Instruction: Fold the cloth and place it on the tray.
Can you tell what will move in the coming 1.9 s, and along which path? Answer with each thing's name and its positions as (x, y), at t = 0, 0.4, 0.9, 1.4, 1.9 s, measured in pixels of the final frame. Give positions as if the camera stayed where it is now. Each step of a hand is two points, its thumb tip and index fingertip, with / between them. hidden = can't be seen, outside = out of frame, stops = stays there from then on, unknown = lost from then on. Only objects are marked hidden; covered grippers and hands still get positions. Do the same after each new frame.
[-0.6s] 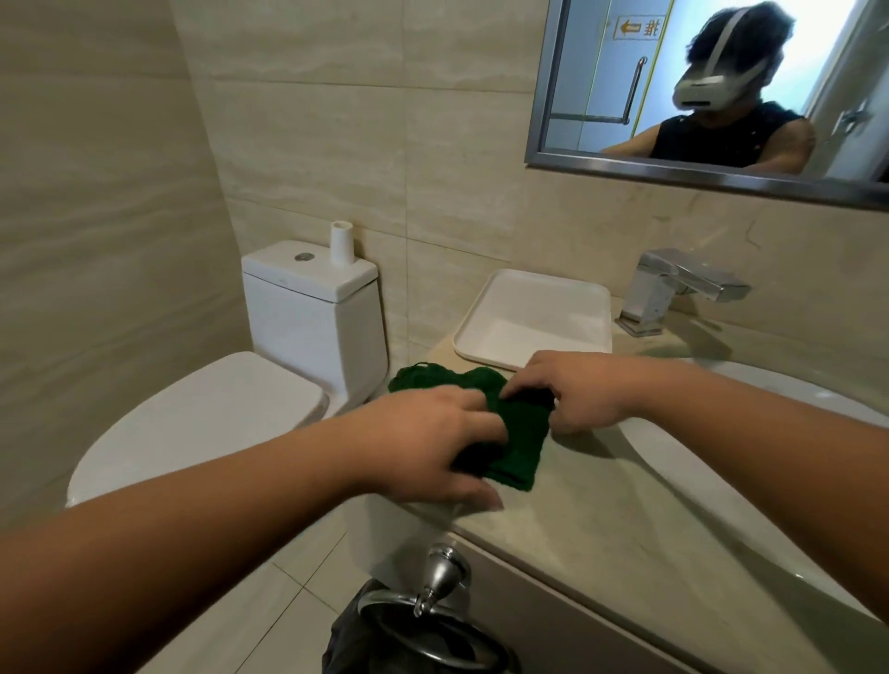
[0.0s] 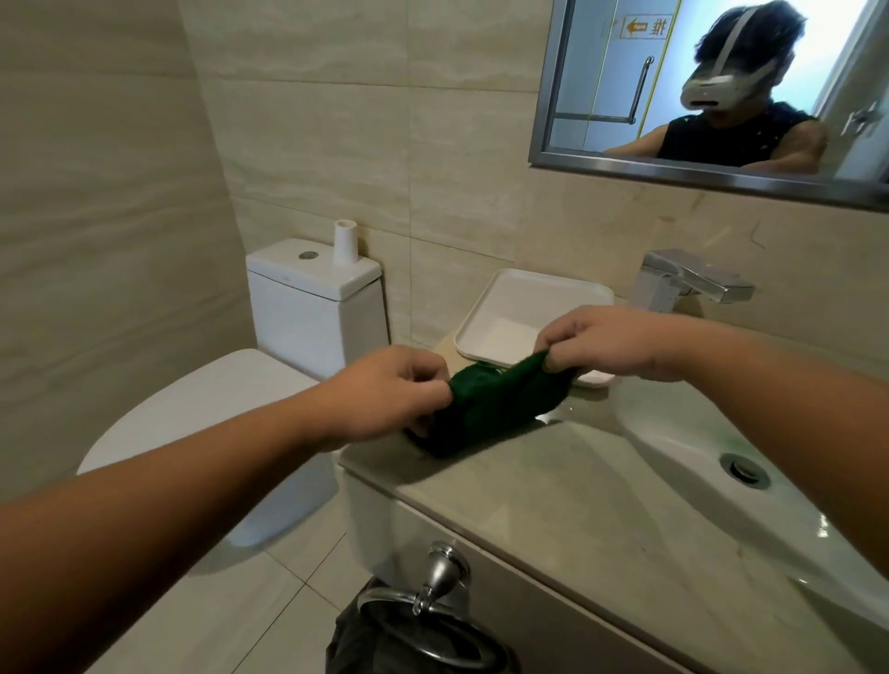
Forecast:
green cloth: (493, 400) (481, 402) (495, 401) (557, 343) (551, 352)
left hand: (450, 397)/(439, 414) (468, 410)/(457, 393) (472, 398)/(474, 394) (532, 285)/(522, 298) (547, 338)/(539, 316)
right hand: (548, 367)/(542, 380) (488, 364)/(479, 354) (513, 405)/(510, 406) (601, 309)/(596, 311) (563, 352)/(555, 330)

